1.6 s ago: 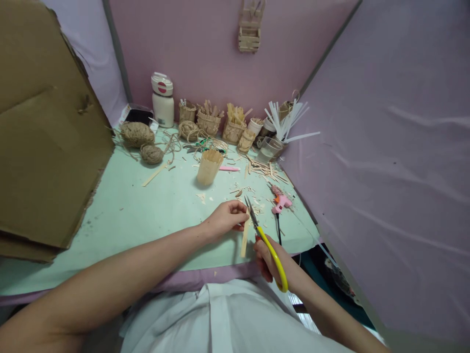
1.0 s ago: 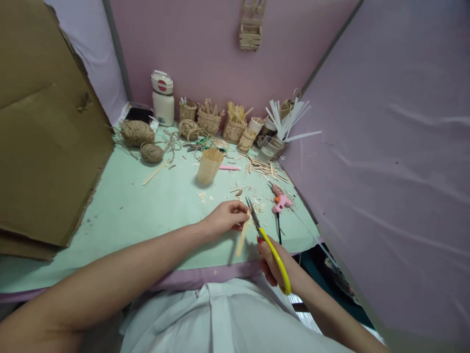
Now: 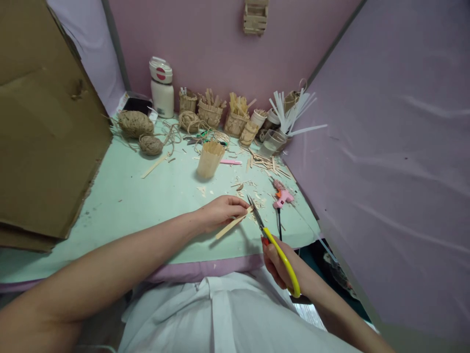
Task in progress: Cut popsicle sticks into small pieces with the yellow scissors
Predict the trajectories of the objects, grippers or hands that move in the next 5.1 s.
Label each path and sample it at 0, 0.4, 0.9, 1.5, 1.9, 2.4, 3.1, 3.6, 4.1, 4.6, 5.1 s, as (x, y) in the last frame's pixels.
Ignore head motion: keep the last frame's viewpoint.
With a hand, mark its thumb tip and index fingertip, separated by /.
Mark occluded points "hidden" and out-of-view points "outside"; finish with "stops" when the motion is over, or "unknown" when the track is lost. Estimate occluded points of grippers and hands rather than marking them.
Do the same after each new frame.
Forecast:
yellow-handled scissors: (270, 238) (273, 242) (279, 253) (283, 265) (281, 230) (271, 217) (252, 220) (243, 220) (237, 221) stops
wooden popsicle stick: (232, 225) (230, 222) (223, 222) (229, 230) (230, 204) (231, 202) (191, 201) (210, 208) (214, 217) stops
left hand: (250, 216)/(251, 212) (250, 215)/(251, 214) (247, 222)/(241, 213) (239, 233)/(241, 217) (247, 202)/(241, 194) (247, 193)/(242, 189) (193, 180)/(187, 182) (214, 192)/(208, 194) (218, 197)/(213, 199) stops
right hand: (263, 242)/(266, 257) (267, 245)/(270, 260) (272, 255)/(280, 272) (276, 272)/(284, 281) (280, 234)/(276, 247) (267, 218)/(262, 229) (242, 228)/(252, 236) (234, 229)/(242, 238) (228, 226)/(238, 239) (222, 225)/(236, 236) (221, 225)/(236, 237)

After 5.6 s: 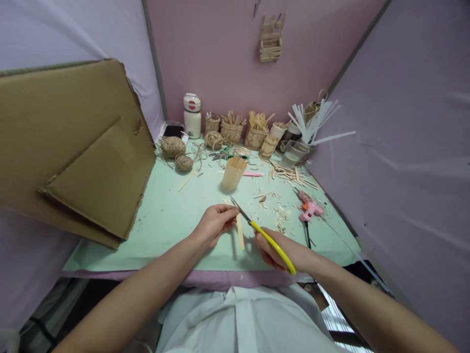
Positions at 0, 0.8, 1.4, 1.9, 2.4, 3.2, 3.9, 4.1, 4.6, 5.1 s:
yellow-handled scissors: (261, 231) (260, 230) (287, 237) (304, 219) (303, 220) (301, 222) (303, 219) (302, 216) (296, 214) (295, 219)
wooden popsicle stick: (240, 229) (239, 228) (254, 268) (273, 247) (273, 247) (273, 246) (274, 244) (274, 241) (266, 235) (265, 232)
left hand: (243, 209)/(239, 212) (241, 209)/(237, 213) (265, 248)/(260, 248) (284, 233)/(281, 233) (257, 214)/(257, 217) (236, 204)/(235, 209) (252, 214)/(247, 219) (266, 225)/(265, 230) (273, 228)/(266, 228) (270, 226)/(265, 227)
right hand: (250, 237)/(269, 257) (251, 235)/(267, 251) (276, 244)/(286, 254) (280, 227)/(294, 229) unknown

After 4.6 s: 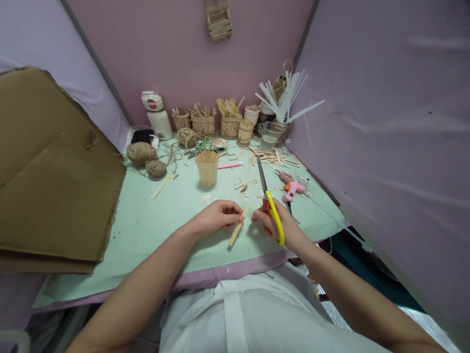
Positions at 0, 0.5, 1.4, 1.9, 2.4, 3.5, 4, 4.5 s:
yellow-handled scissors: (270, 200) (271, 205) (262, 140) (254, 148) (251, 156) (249, 155) (248, 157) (246, 158)
wooden popsicle stick: (238, 228) (237, 226) (167, 180) (174, 174) (173, 171) (179, 177) stops
left hand: (248, 219)/(244, 220) (246, 218)/(243, 218) (174, 166)/(171, 169) (180, 165)/(179, 166) (180, 161)/(180, 164) (226, 101)/(225, 104) (226, 102)/(225, 107) (227, 94)/(226, 97)
right hand: (252, 212)/(262, 211) (254, 216)/(262, 214) (242, 145)/(246, 153) (237, 151)/(238, 163) (235, 154)/(237, 168) (236, 153)/(237, 167) unknown

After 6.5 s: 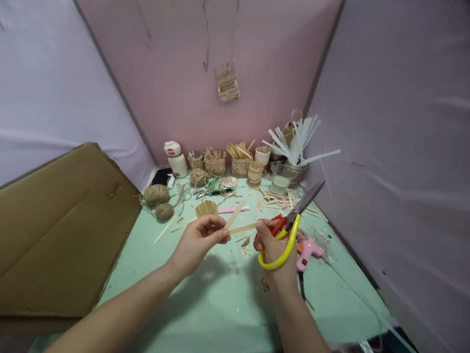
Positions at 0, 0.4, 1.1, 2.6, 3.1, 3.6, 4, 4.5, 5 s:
yellow-handled scissors: (292, 223) (285, 240) (269, 242) (281, 249) (268, 275) (277, 322) (273, 325) stops
wooden popsicle stick: (244, 228) (246, 267) (247, 277) (248, 292) (231, 289) (249, 305) (247, 311) (247, 315) (245, 314)
wooden popsicle stick: (234, 216) (242, 269) (242, 280) (244, 306) stops
left hand: (231, 232)/(225, 227) (247, 285)/(241, 274) (241, 290)/(241, 285) (238, 281)/(242, 283) (237, 278)/(242, 278) (258, 285)/(255, 282) (257, 289)/(254, 286) (258, 295)/(252, 291) (257, 297)/(255, 293)
right hand: (257, 221)/(260, 226) (256, 252)/(273, 251) (246, 259)/(264, 251) (255, 265)/(275, 259) (250, 282)/(269, 286) (266, 327)/(274, 339) (257, 331)/(272, 348) (258, 331)/(273, 348) (259, 334)/(275, 351)

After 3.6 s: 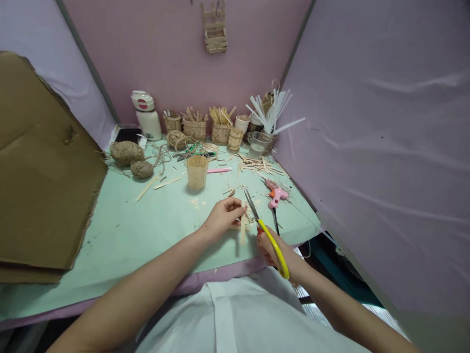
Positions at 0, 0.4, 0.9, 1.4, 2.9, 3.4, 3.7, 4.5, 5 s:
wooden popsicle stick: (243, 224) (241, 229) (241, 230) (240, 230) (235, 219) (234, 223) (241, 225) (244, 230) (244, 229)
right hand: (258, 230)/(261, 241) (251, 236)/(260, 246) (251, 236)/(260, 246) (252, 238)/(262, 248) (264, 231)/(265, 247) (259, 232)/(263, 248) (256, 234)/(261, 248) (252, 236)/(261, 251) (250, 240)/(262, 251)

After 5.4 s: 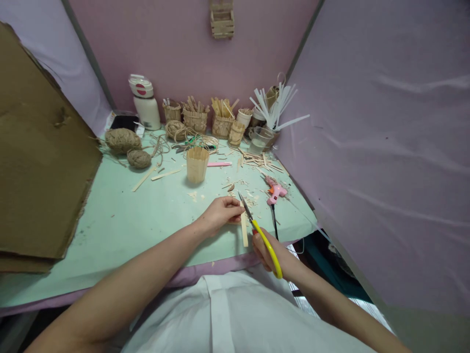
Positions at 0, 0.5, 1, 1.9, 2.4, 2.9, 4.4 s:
yellow-handled scissors: (258, 228) (262, 230) (264, 232) (277, 243) (275, 227) (273, 225) (259, 230)
wooden popsicle stick: (244, 225) (237, 225) (228, 224) (223, 227) (225, 219) (232, 206) (240, 222)
left hand: (249, 209)/(243, 210) (249, 210)/(245, 211) (246, 212)/(244, 211) (244, 222)/(242, 226) (245, 207)/(240, 209) (247, 204)/(244, 205) (251, 208)/(242, 208)
right hand: (249, 234)/(258, 247) (253, 234)/(260, 247) (253, 239)/(263, 248) (274, 249)/(277, 258) (273, 230)/(276, 247) (269, 227)/(273, 243) (251, 234)/(256, 247)

